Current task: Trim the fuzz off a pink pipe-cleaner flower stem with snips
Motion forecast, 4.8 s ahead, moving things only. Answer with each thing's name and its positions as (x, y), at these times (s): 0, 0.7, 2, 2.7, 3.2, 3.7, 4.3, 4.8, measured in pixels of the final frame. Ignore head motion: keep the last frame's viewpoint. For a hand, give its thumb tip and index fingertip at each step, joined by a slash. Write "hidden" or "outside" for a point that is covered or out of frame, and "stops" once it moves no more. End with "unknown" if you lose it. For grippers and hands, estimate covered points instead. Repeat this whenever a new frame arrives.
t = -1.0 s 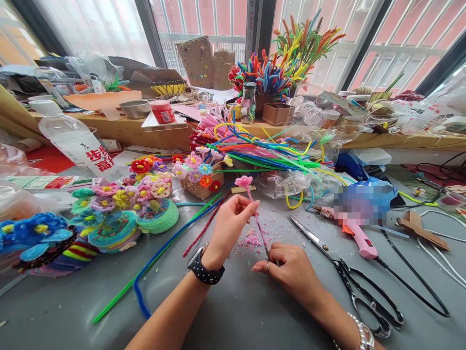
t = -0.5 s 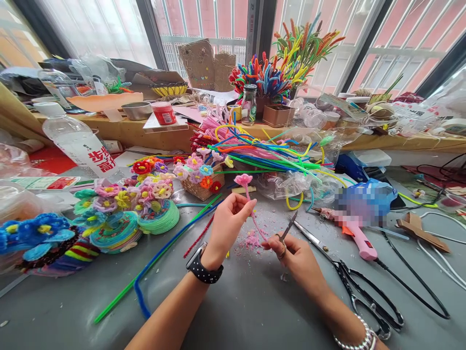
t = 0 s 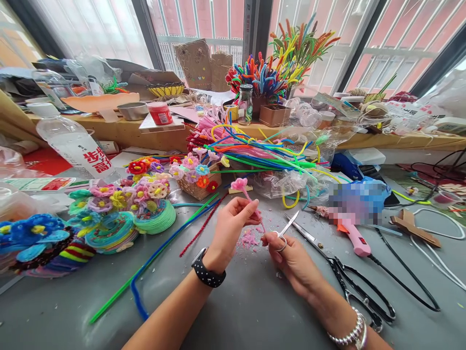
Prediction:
pink pipe-cleaner flower: (247, 196) (249, 186) (262, 191) (254, 185) (248, 187) (259, 193) (255, 189) (254, 191)
small metal snips: (282, 233) (275, 235) (259, 256) (261, 255) (264, 251) (263, 253) (263, 254) (264, 246)
left hand: (258, 201)/(254, 209) (255, 204)/(254, 206) (263, 211)/(261, 213) (257, 206)/(256, 208) (254, 203)/(251, 206) (263, 211)/(259, 214) (258, 206)/(255, 209) (260, 207)/(257, 208)
right hand: (268, 232)/(263, 244) (272, 239)/(250, 257) (253, 272)/(256, 290) (257, 269)/(259, 287) (264, 266)/(261, 277) (265, 277)/(257, 286) (256, 268)/(266, 292) (264, 266)/(253, 274)

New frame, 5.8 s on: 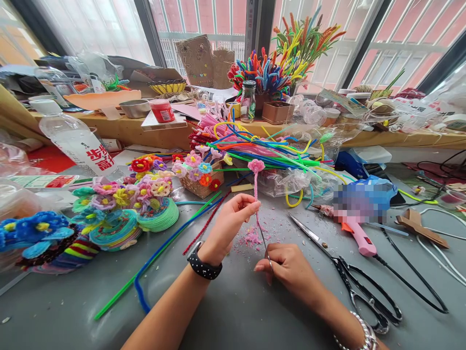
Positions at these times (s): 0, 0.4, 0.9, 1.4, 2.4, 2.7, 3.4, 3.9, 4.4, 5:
pink pipe-cleaner flower: (256, 187) (254, 186) (252, 187) (261, 191) (250, 189) (248, 190) (256, 192) (243, 190) (258, 196) (255, 190)
small metal snips: (266, 249) (264, 249) (270, 244) (267, 252) (268, 251) (267, 253) (267, 253) (271, 246) (290, 237) (284, 232)
left hand: (262, 203)/(259, 205) (259, 200)/(263, 205) (256, 200)/(258, 204) (266, 207)/(266, 213) (257, 201)/(259, 205) (256, 198)/(256, 204) (263, 203)/(262, 209) (255, 197)/(254, 203) (270, 208)/(267, 213) (269, 210)/(263, 206)
right hand: (255, 262)/(268, 287) (254, 266)/(268, 287) (267, 260)/(268, 286) (266, 276)/(265, 290) (256, 258)/(269, 286) (261, 267)/(270, 289) (261, 267)/(270, 291) (266, 256)/(266, 284) (269, 239)/(268, 242) (274, 237)/(262, 254)

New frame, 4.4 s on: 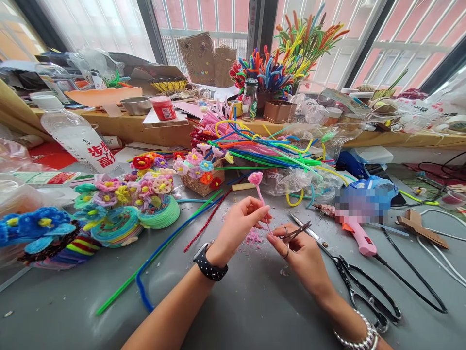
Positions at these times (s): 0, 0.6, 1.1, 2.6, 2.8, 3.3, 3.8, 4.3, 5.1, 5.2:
pink pipe-cleaner flower: (259, 194) (256, 188) (255, 188) (243, 187) (247, 187) (245, 189) (253, 188) (270, 190) (267, 190) (266, 189)
small metal snips: (291, 235) (286, 231) (269, 247) (273, 244) (271, 245) (276, 242) (281, 234) (274, 245) (273, 249) (273, 249)
left hand: (272, 206)/(269, 212) (270, 208)/(265, 204) (271, 207)/(265, 205) (266, 202)/(259, 203) (269, 205)/(261, 207) (268, 204)/(263, 207) (266, 204)/(268, 202) (268, 206)/(276, 208) stops
right hand: (270, 237)/(269, 240) (275, 236)/(263, 253) (268, 268)/(255, 277) (269, 259)/(262, 275) (266, 263)/(259, 270) (266, 249)/(271, 274) (283, 254)/(264, 266) (273, 264)/(266, 282) (260, 256)/(269, 281) (261, 256)/(269, 281)

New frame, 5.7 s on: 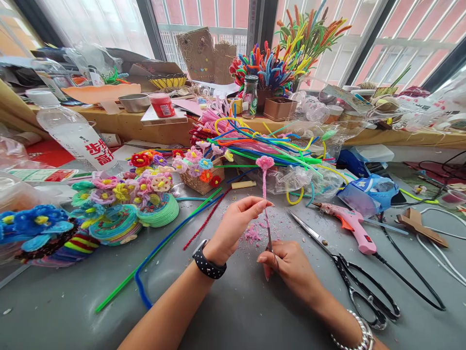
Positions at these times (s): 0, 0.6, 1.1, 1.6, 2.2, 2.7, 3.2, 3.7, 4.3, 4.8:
pink pipe-cleaner flower: (264, 184) (265, 186) (255, 189) (248, 188) (243, 186) (242, 182) (255, 181) (258, 182) (260, 184) (266, 187)
left hand: (269, 204)/(273, 207) (269, 204)/(273, 208) (266, 200)/(267, 212) (266, 200)/(260, 211) (266, 200)/(255, 213) (263, 199)/(253, 211) (262, 198)/(259, 204) (264, 200)/(261, 206) (266, 200)/(263, 207) (270, 204)/(263, 211)
right hand: (259, 252)/(264, 282) (262, 248)/(267, 280) (272, 257)/(262, 273) (252, 262)/(267, 265) (255, 254)/(275, 257) (258, 251)/(274, 260) (258, 261)/(265, 281) (259, 259)/(267, 287) (263, 264)/(262, 272) (256, 273)/(263, 279)

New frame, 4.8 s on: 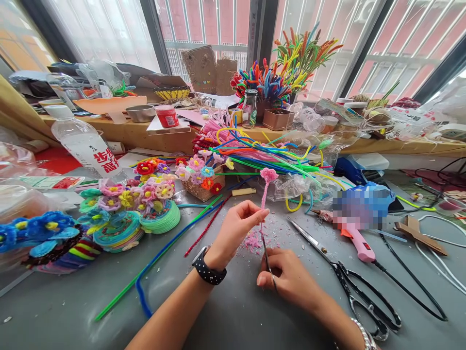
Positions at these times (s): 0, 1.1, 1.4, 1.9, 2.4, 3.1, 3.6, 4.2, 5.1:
pink pipe-cleaner flower: (265, 194) (256, 193) (257, 194) (242, 192) (241, 196) (238, 198) (237, 200) (249, 190) (262, 193)
small metal snips: (267, 259) (268, 253) (268, 256) (275, 245) (277, 242) (279, 238) (278, 240) (274, 242) (269, 252)
left hand: (269, 211)/(262, 218) (263, 205)/(259, 213) (265, 206)/(261, 214) (262, 205)/(261, 207) (267, 208)/(264, 209) (267, 207)/(265, 208) (266, 207)/(264, 208) (265, 206)/(265, 208) (271, 212)/(273, 215)
right hand: (256, 279)/(263, 287) (268, 273)/(263, 285) (261, 270)/(268, 289) (268, 258)/(264, 281) (274, 252)/(263, 280) (275, 248)/(271, 283) (283, 250)/(269, 284) (281, 256)/(261, 286) (283, 278)/(265, 309)

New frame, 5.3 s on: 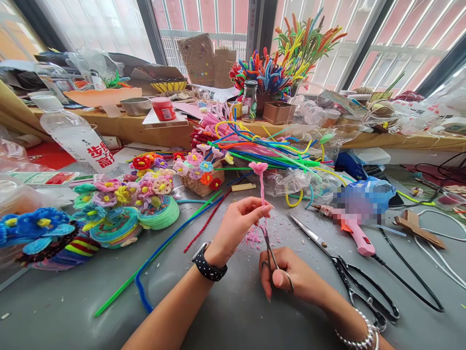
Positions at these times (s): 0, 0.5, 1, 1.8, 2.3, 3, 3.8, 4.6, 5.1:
pink pipe-cleaner flower: (262, 189) (246, 187) (242, 186) (248, 187) (249, 187) (250, 187) (257, 185) (263, 195) (256, 190)
small metal snips: (269, 249) (272, 243) (273, 241) (272, 244) (272, 242) (272, 242) (275, 238) (268, 249) (272, 243)
left hand: (272, 207)/(274, 210) (265, 201)/(264, 205) (261, 200)/(260, 204) (267, 203)/(265, 208) (268, 203)/(265, 209) (269, 203)/(266, 209) (268, 201)/(265, 207) (270, 205)/(269, 213) (264, 200)/(263, 208)
right hand: (280, 277)/(269, 302) (274, 260)/(270, 294) (271, 252)/(279, 289) (265, 259)/(269, 285) (268, 258)/(268, 290) (275, 259)/(267, 294) (282, 258)/(261, 277) (267, 275)/(264, 293) (274, 264)/(268, 294)

